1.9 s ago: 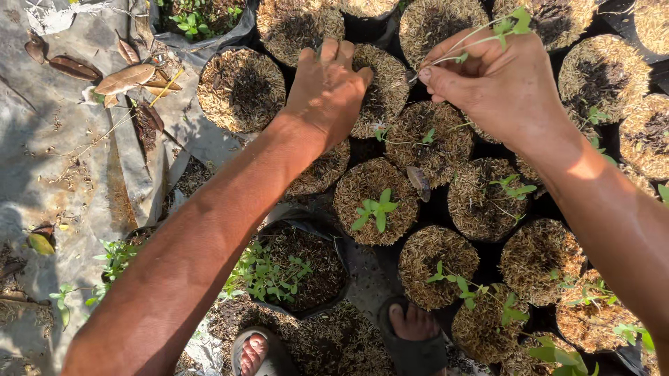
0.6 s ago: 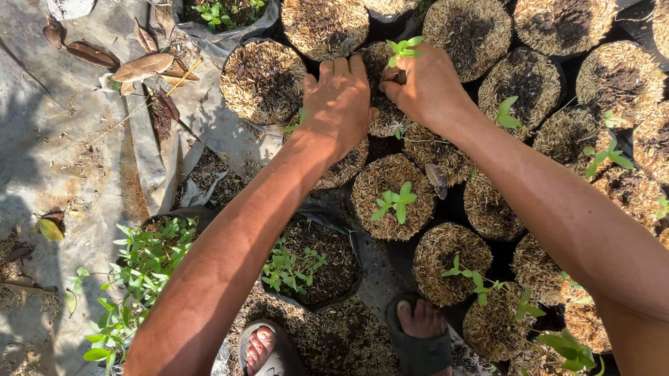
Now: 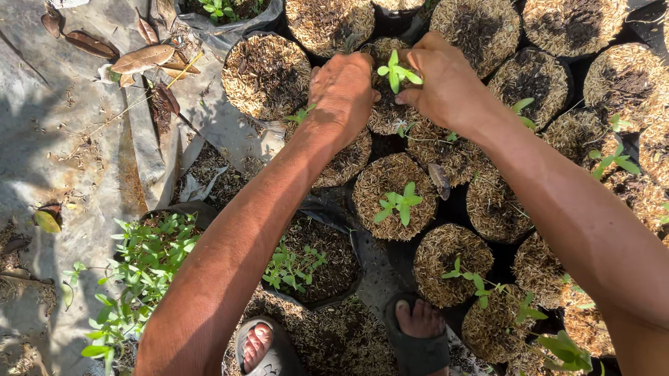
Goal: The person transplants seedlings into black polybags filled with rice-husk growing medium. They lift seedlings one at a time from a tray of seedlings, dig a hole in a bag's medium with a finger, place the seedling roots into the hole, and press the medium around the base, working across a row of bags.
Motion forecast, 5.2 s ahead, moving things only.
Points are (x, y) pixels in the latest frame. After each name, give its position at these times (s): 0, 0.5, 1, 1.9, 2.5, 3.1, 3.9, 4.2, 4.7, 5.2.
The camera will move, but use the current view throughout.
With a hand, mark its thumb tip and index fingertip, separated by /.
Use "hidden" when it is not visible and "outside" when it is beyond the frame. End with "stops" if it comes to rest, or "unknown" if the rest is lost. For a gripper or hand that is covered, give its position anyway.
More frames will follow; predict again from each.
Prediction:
thin-stemmed green seedling: (396, 72) (396, 70) (406, 54) stops
small seedling with two leafy stems: hidden hidden hidden hidden hidden hidden (284, 212) (303, 184) (334, 184) (337, 198)
left hand: (374, 96)/(366, 83) (361, 92)/(368, 80) (254, 177)/(231, 128) (315, 162)/(315, 134) (299, 295)/(287, 261) (303, 308)/(292, 287) (302, 305)/(289, 282) (289, 300)/(268, 280) (309, 253)/(283, 226) (295, 252)/(281, 228)
right hand: (397, 102)/(398, 64) (385, 88)/(388, 73) (447, 122)/(386, 93) (392, 150)/(333, 133) (330, 262)/(319, 250) (295, 241)/(286, 227) (290, 228)/(288, 223) (297, 216)/(298, 211) (324, 223)/(318, 222) (315, 239)/(308, 230)

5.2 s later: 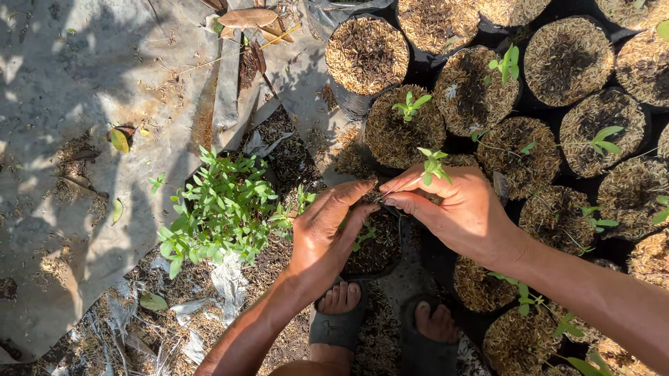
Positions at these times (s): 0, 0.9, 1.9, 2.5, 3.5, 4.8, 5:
small seedling with two leafy stems: (426, 169) (471, 69) outside (358, 8) (353, 16) (371, 26) (371, 26)
left hand: (370, 210)/(369, 183) (387, 110)/(379, 60) (340, 75)/(361, 54) (359, 63)/(352, 38) (366, 46)/(364, 32) (366, 93)/(338, 51) (337, 176)/(322, 125)
right hand: (395, 202)/(390, 192) (432, 92)/(424, 81) (374, 29)/(376, 26) (356, 35)/(356, 30) (361, 59)/(363, 30) (636, 20)/(624, 5) (640, 109)/(616, 100)

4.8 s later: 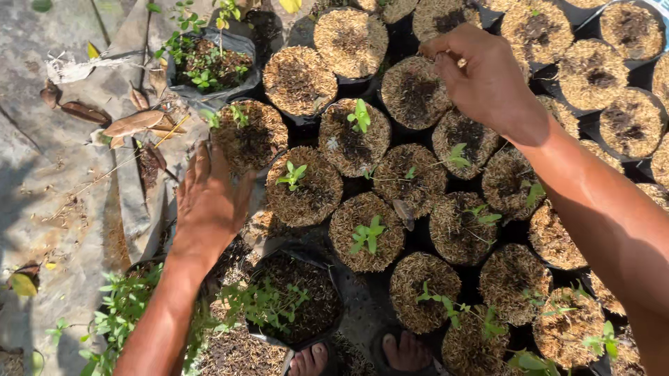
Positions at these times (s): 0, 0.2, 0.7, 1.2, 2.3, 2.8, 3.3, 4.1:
left hand: (252, 174)/(214, 143) (248, 259)/(217, 216) (247, 285)/(229, 255) (218, 353)/(187, 343) (257, 347)/(218, 317) (288, 356)/(284, 339) (259, 348)/(236, 325) (286, 357)/(283, 336)
right hand: (440, 60)/(426, 51) (482, 117)/(463, 115) (486, 155)/(466, 137) (394, 193)/(382, 177) (305, 316)/(269, 309) (308, 293)/(283, 296) (298, 311)/(260, 302) (262, 275)/(249, 270)

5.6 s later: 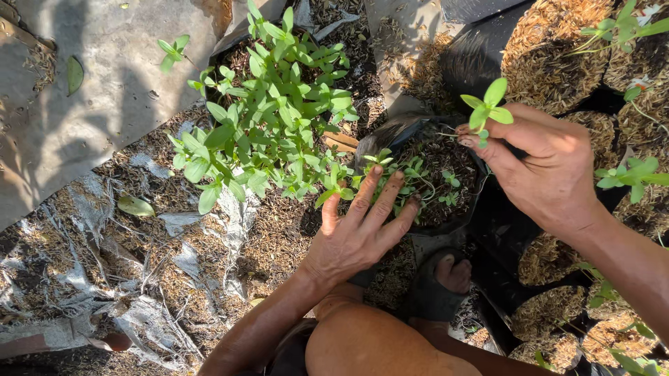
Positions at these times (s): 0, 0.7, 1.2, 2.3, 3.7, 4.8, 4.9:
bunch of long-stemmed, broad-leaved seedlings: (483, 115) (560, 124) (489, 94) (431, 104) (476, 110) (539, 143) (550, 138)
left hand: (396, 222)/(409, 200) (474, 198)/(466, 149) (442, 167)/(444, 145) (406, 164)/(399, 153) (453, 192)/(446, 173) (511, 210)/(513, 189) (506, 210)/(511, 192)
right hand: (474, 136)/(472, 121) (513, 166)/(500, 161) (493, 172)/(486, 154) (455, 207)/(451, 192) (580, 201)/(565, 192) (558, 207)/(555, 182) (554, 202)/(550, 173)

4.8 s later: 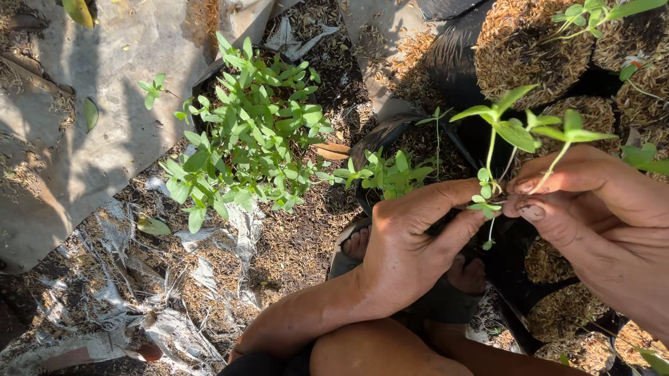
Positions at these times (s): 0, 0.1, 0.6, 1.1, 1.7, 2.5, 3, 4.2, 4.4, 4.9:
bunch of long-stemmed, broad-leaved seedlings: (507, 141) (519, 135) (538, 166) (503, 152) (463, 160) outside outside outside outside outside
left hand: (485, 212)/(485, 190) (480, 213)/(483, 193) (476, 211)/(485, 190) (489, 223)/(494, 211) (413, 140)/(417, 121) outside outside outside outside outside
right hand: (537, 205)/(530, 180) (535, 200)/(527, 169) (487, 228)/(489, 177) (508, 236)/(509, 203) (543, 265)/(543, 193) outside outside outside outside outside

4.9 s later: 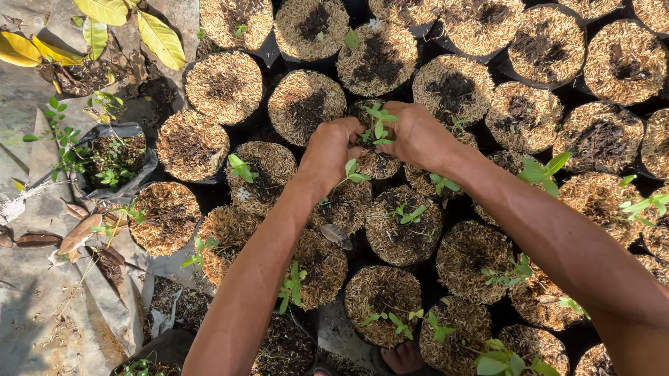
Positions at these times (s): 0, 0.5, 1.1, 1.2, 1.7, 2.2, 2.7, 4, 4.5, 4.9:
left hand: (357, 156)/(363, 135) (352, 149)/(365, 130) (244, 232)/(236, 207) (252, 245)/(246, 223) (276, 249)/(294, 207) (311, 224)/(309, 212) (296, 232)/(294, 213) outside outside/(271, 373) outside/(271, 366)
right hand: (379, 155)/(377, 133) (381, 150)/(380, 133) (342, 167)/(337, 147) (346, 171)/(349, 156) (354, 223)/(358, 203) (328, 224)/(343, 198) (330, 214)/(343, 205) (288, 371)/(282, 356) (272, 358)/(264, 348) (276, 360)/(263, 345)

